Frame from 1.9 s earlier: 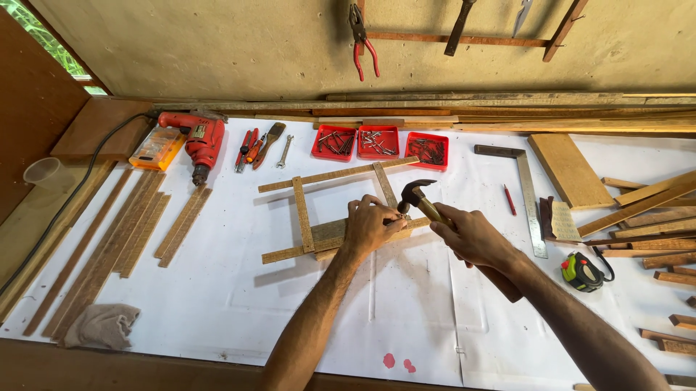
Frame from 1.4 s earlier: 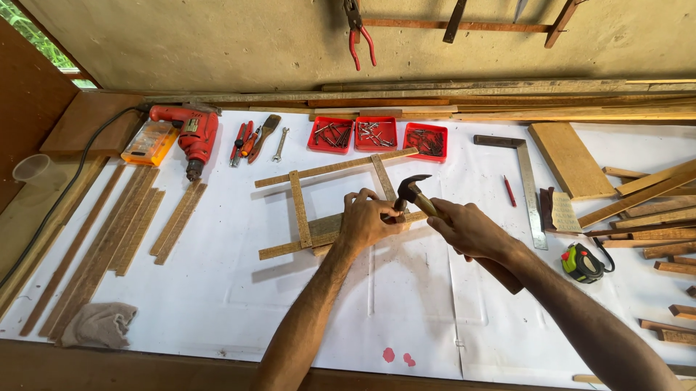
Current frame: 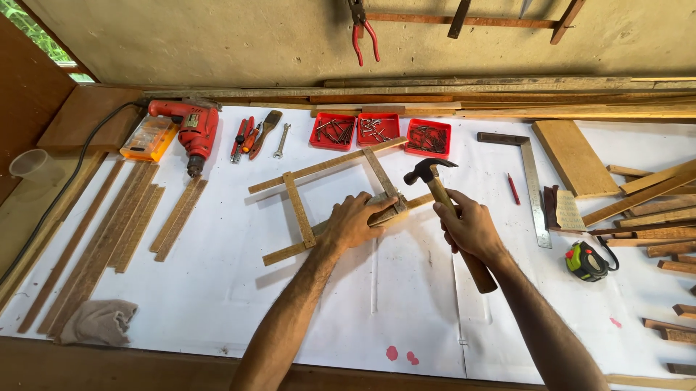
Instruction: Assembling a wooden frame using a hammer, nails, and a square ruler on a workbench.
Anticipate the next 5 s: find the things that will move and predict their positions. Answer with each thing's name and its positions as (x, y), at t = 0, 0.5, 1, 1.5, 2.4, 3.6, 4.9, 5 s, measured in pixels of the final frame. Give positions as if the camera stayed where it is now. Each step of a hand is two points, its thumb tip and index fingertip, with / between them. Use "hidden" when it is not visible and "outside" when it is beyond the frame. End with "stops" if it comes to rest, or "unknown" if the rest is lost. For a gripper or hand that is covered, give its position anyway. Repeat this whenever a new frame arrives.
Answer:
claw hammer with wooden handle: (450, 215) (414, 196) (401, 187) stops
ladder-shaped wooden frame: (338, 200) (322, 214) (335, 218) (333, 227) (334, 227) (336, 230) (336, 243) (335, 243)
thick grey wooden block: (329, 229) (371, 223) (375, 236) stops
left hand: (384, 233)/(393, 200) (392, 208)/(366, 174) (366, 183)/(361, 167) (368, 186)/(371, 170) (368, 186)/(368, 172) (370, 188)/(383, 170) (362, 187)/(368, 156) (360, 186)/(367, 154)
right hand: (436, 206)/(439, 195) (396, 188)/(404, 188) (383, 186)/(395, 179) (381, 186)/(391, 177) (382, 182)/(392, 175) (384, 182)/(394, 177) (377, 184)/(389, 174) (376, 185)/(390, 173)

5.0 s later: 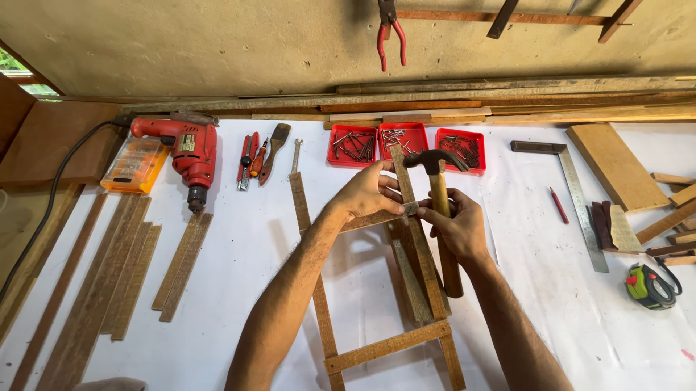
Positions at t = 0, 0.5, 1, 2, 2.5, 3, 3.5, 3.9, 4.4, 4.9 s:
claw hammer with wooden handle: (443, 214) (441, 216) (441, 218) (442, 211) (454, 217) (473, 240) (465, 235) stops
ladder-shaped wooden frame: (375, 277) (375, 282) (376, 283) (385, 275) (388, 277) (395, 275) (390, 269) (394, 271) stops
left hand: (399, 211)/(401, 172) (399, 213)/(397, 175) (401, 217)/(395, 178) (414, 217)/(414, 200) (417, 214)/(383, 201) (420, 220)/(392, 219) (416, 218)/(390, 216) stops
right hand: (421, 210)/(431, 194) (420, 213)/(429, 195) (421, 216)/(427, 198) (424, 205)/(428, 193) (434, 204)/(438, 200) (451, 228)/(459, 228) (450, 222)/(456, 221) (449, 222)/(457, 223) (447, 222)/(453, 224) (445, 226)/(451, 227)

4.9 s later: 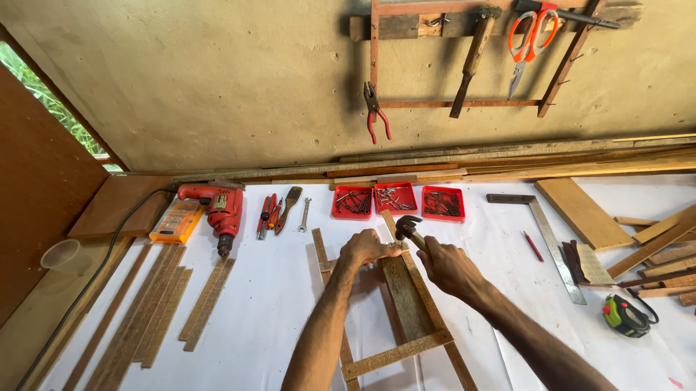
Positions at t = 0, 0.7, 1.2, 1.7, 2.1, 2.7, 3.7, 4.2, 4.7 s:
claw hammer with wooden handle: (435, 261) (430, 254) (430, 258) (432, 261) (432, 259) (433, 261) (434, 281) (430, 280) (424, 245)
ladder-shaped wooden frame: (381, 306) (379, 303) (377, 304) (377, 303) (376, 302) (377, 302) (367, 294) (361, 288) (354, 286)
left hand: (398, 254)/(376, 250) (396, 253)/(375, 247) (397, 254)/(374, 248) (397, 254)/(374, 248) (396, 253)/(374, 247) (397, 252)/(374, 248) (392, 254)/(377, 244) (393, 250)/(380, 241) (406, 279)/(382, 254)
right hand: (420, 255)/(427, 258) (416, 249)/(421, 248) (418, 255)/(424, 257) (419, 254)/(426, 258) (417, 254)/(426, 257) (418, 257)/(426, 258) (408, 269)/(422, 266) (404, 272)/(418, 271) (404, 235)/(416, 237)

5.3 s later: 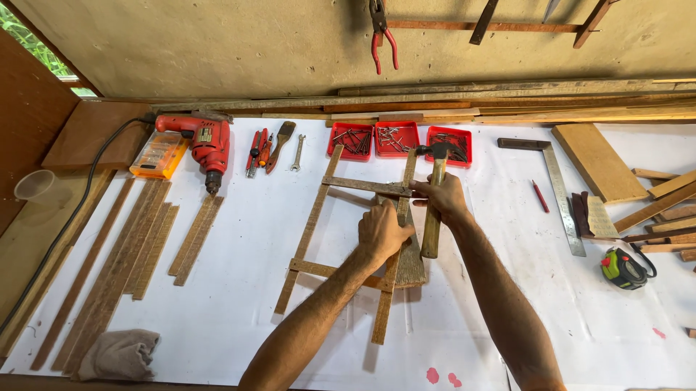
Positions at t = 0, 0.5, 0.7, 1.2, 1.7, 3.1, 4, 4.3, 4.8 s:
claw hammer with wooden handle: (435, 194) (437, 198) (439, 198) (454, 219) (454, 211) (449, 219) stops
left hand: (411, 228)/(390, 213) (420, 237)/(402, 194) (421, 233)/(401, 191) (421, 229)/(401, 189) (419, 228)/(401, 190) (419, 230)/(400, 189) (414, 219)/(400, 195) (416, 218)/(399, 201) (416, 222)/(398, 203)
right hand: (413, 181)/(423, 182) (416, 185)/(427, 187) (419, 185)/(430, 185) (428, 199)/(437, 204) (431, 194)/(439, 203) (428, 199)/(437, 204) (425, 204)/(435, 209) stops

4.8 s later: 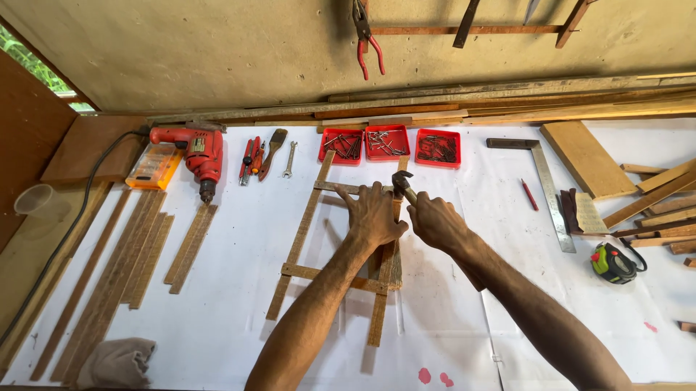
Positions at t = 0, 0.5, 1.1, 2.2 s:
claw hammer with wooden handle: (433, 225) (446, 224) (484, 226) (500, 206)
ladder-shaped wooden frame: (346, 235) (342, 236) (364, 217) (399, 200)
left hand: (403, 227)/(385, 209) (397, 221)/(383, 198) (389, 179)/(378, 148) (462, 195)/(458, 172)
right hand: (409, 211)/(421, 215) (425, 206)/(430, 211) (468, 223)/(476, 214) (487, 197)/(503, 195)

